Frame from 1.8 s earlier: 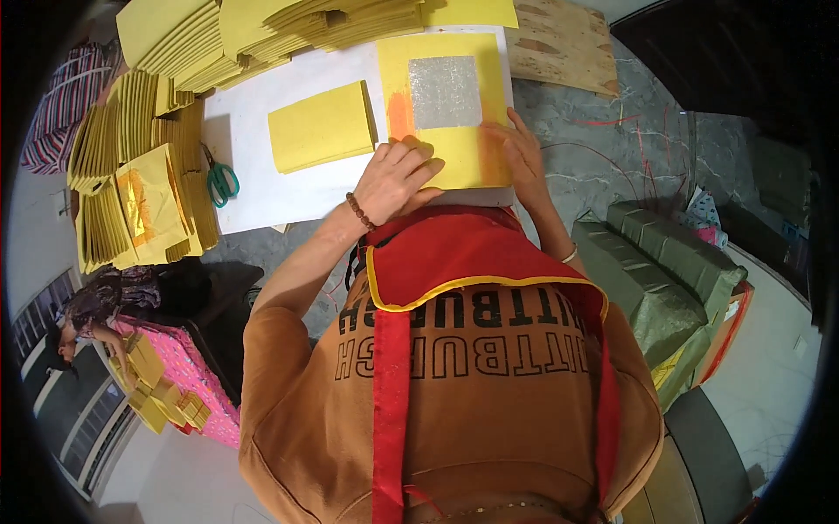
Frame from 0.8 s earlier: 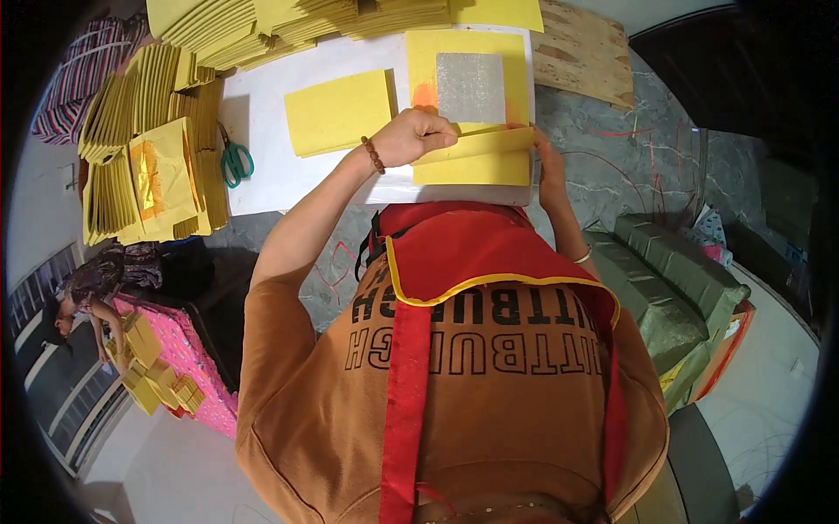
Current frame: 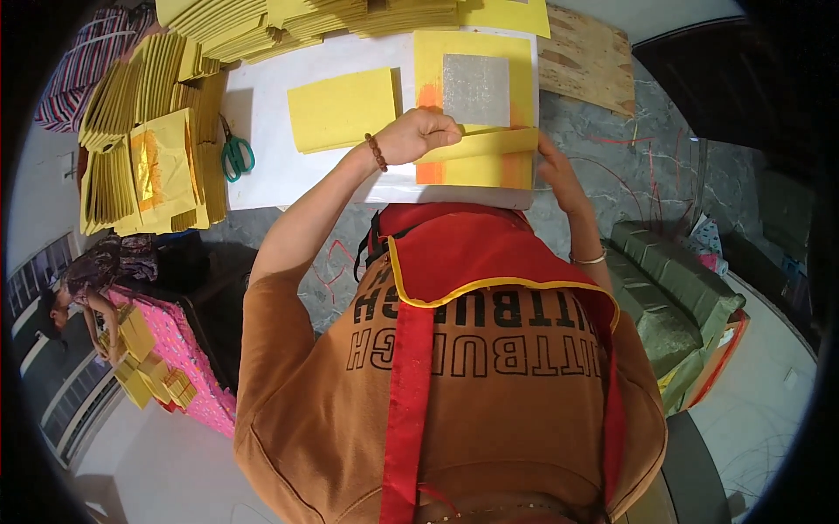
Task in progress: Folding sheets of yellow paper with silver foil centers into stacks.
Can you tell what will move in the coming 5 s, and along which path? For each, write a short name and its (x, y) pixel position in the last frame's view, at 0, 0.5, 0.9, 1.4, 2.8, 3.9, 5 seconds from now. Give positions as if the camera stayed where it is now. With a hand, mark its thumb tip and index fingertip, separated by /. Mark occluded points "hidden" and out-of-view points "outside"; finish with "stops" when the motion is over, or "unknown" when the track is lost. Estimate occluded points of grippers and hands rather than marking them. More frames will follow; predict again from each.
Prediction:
yellow foil-centered paper sheets: (476, 94) (476, 99) (478, 137) (476, 113) (472, 114) (343, 110) (337, 109)
yellow foil-centered paper sheets: hidden hidden (473, 54) (473, 54) (473, 54) (473, 54) (475, 103)
left hand: (459, 139)/(454, 143) (427, 142)/(442, 111) (419, 170)/(435, 157) (428, 120)/(414, 134) (465, 157)/(484, 126) (351, 150)/(359, 110) (451, 157)/(446, 155)
right hand: (527, 165)/(520, 133) (524, 152)/(518, 136) (519, 176)/(516, 157) (515, 135)/(524, 107) (523, 145)/(529, 128) (536, 144)/(541, 125) (527, 163)/(517, 151)

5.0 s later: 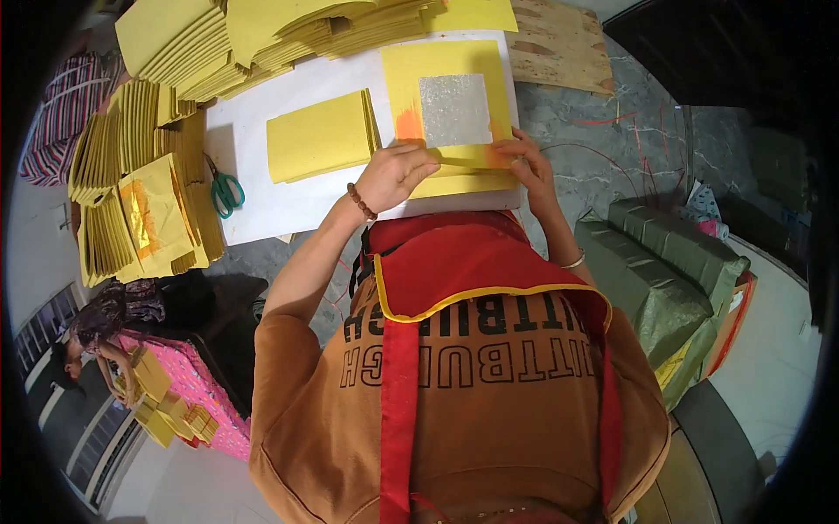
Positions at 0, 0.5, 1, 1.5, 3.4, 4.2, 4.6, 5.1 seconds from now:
yellow foil-centered paper sheets: (451, 110) (452, 108) (451, 106) (454, 112) (454, 122) (455, 118) (318, 136) (318, 138)
left hand: (435, 168)/(429, 166) (430, 161)/(429, 161) (428, 159)/(428, 159) (400, 156)/(419, 144) (455, 168)/(462, 123) (456, 147)/(464, 109) (321, 167)/(326, 128) (324, 176)/(329, 132)
right hand: (511, 162)/(500, 151) (519, 158)/(500, 148) (506, 161)/(500, 146) (509, 156)/(509, 132) (493, 143)/(511, 125) (536, 135)/(554, 119) (535, 131)/(549, 114) (509, 143)/(520, 118)

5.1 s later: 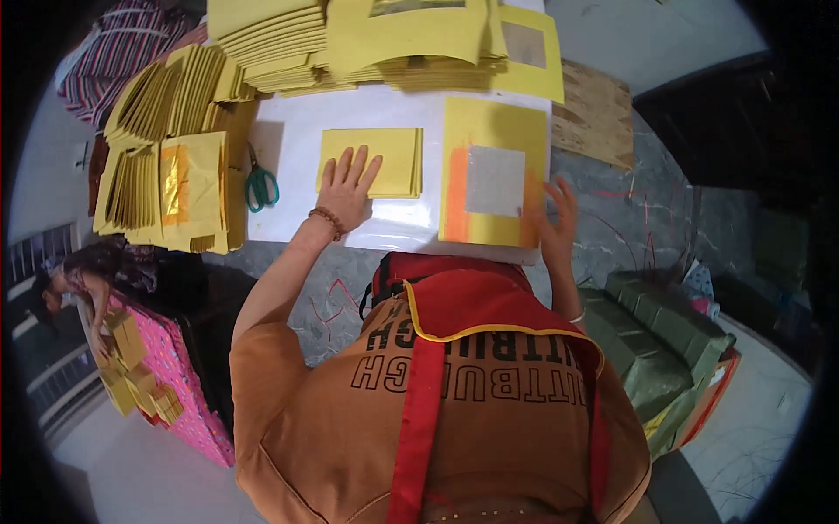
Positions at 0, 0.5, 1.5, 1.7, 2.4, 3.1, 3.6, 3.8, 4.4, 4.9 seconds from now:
left hand: (361, 198)/(377, 158) (460, 241)/(482, 216) (459, 201)/(459, 205) (457, 202)/(458, 206) (473, 240)/(493, 225) (465, 228)/(494, 219) (470, 248)/(485, 218) (471, 245)/(490, 217) (477, 238)/(505, 219) (471, 222)/(491, 212)
right hand: (537, 207)/(552, 186) (533, 205)/(532, 192) (523, 219)/(531, 194) (523, 217)/(531, 192) (531, 220)/(530, 199) (539, 216)/(549, 192) (544, 212)/(547, 196) (546, 213)/(547, 198) (536, 216)/(542, 196) (546, 214)/(548, 198)

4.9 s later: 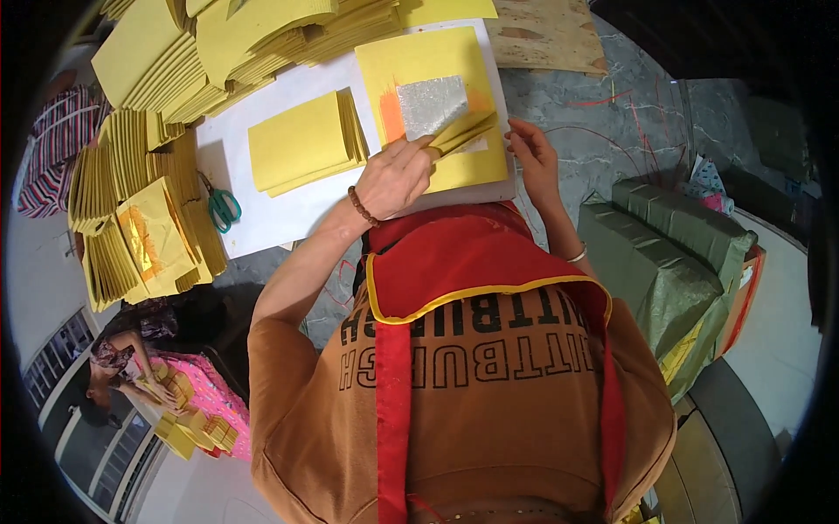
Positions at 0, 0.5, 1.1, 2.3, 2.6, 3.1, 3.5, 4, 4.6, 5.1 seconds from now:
left hand: (427, 171)/(442, 154) (424, 160)/(450, 148) (434, 184)/(451, 159) (412, 133)/(416, 133) (411, 131)/(416, 134) (417, 139)/(420, 144) (419, 139)/(422, 145) (417, 138)/(420, 144) (434, 158)/(438, 132) (431, 170)/(456, 149)

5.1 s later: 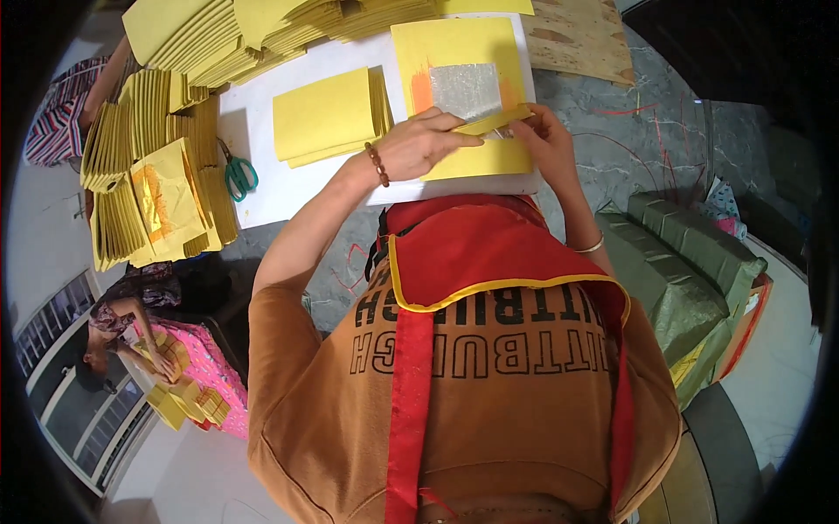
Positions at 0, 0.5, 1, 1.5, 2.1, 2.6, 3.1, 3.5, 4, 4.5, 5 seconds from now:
left hand: (456, 155)/(483, 136) (457, 169)/(471, 144) (447, 136)/(450, 135) (449, 136)/(451, 136) (464, 178)/(490, 140) (458, 150)/(467, 138) (433, 111)/(437, 100) (466, 147)/(472, 121) (452, 83)/(458, 88) (446, 75)/(457, 83) (466, 80)/(470, 92)
right hand: (514, 125)/(517, 109) (518, 118)/(517, 108) (543, 119)/(541, 105) (534, 123)/(525, 116) (551, 115)/(546, 106) (546, 120)/(538, 111) (538, 120)/(528, 112) (516, 104)/(510, 89) (453, 136)/(473, 88) (497, 82)/(475, 70) (495, 81)/(468, 76)

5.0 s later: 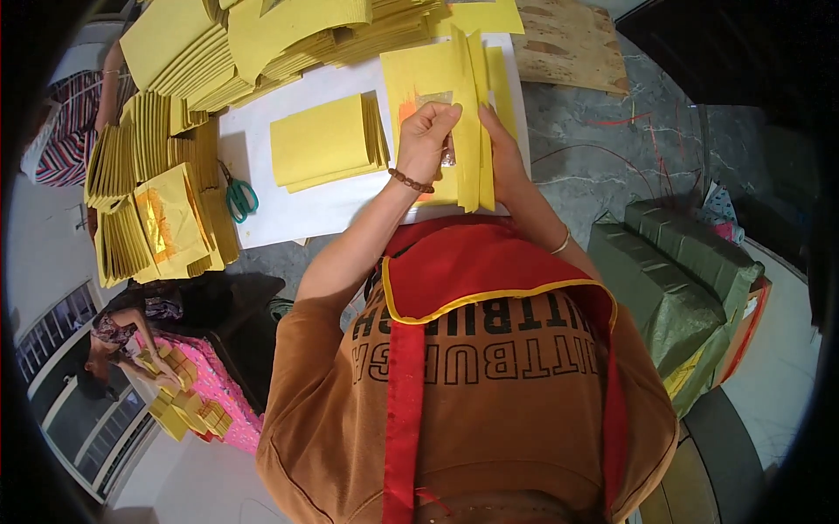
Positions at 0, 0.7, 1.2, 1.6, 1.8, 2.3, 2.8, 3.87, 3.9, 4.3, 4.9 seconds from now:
left hand: (456, 107)/(460, 118) (482, 125)/(469, 106) (485, 126)/(468, 103) (466, 119)/(467, 114) (461, 114)/(463, 109) (491, 129)/(468, 86) (464, 124)/(459, 97) (460, 119)/(459, 119) (459, 119)/(459, 120) (482, 127)/(470, 100) (469, 121)/(465, 106)
right hand: (484, 106)/(458, 102) (510, 109)/(457, 107) (504, 113)/(455, 111) (516, 112)/(463, 105) (510, 113)/(461, 104) stops

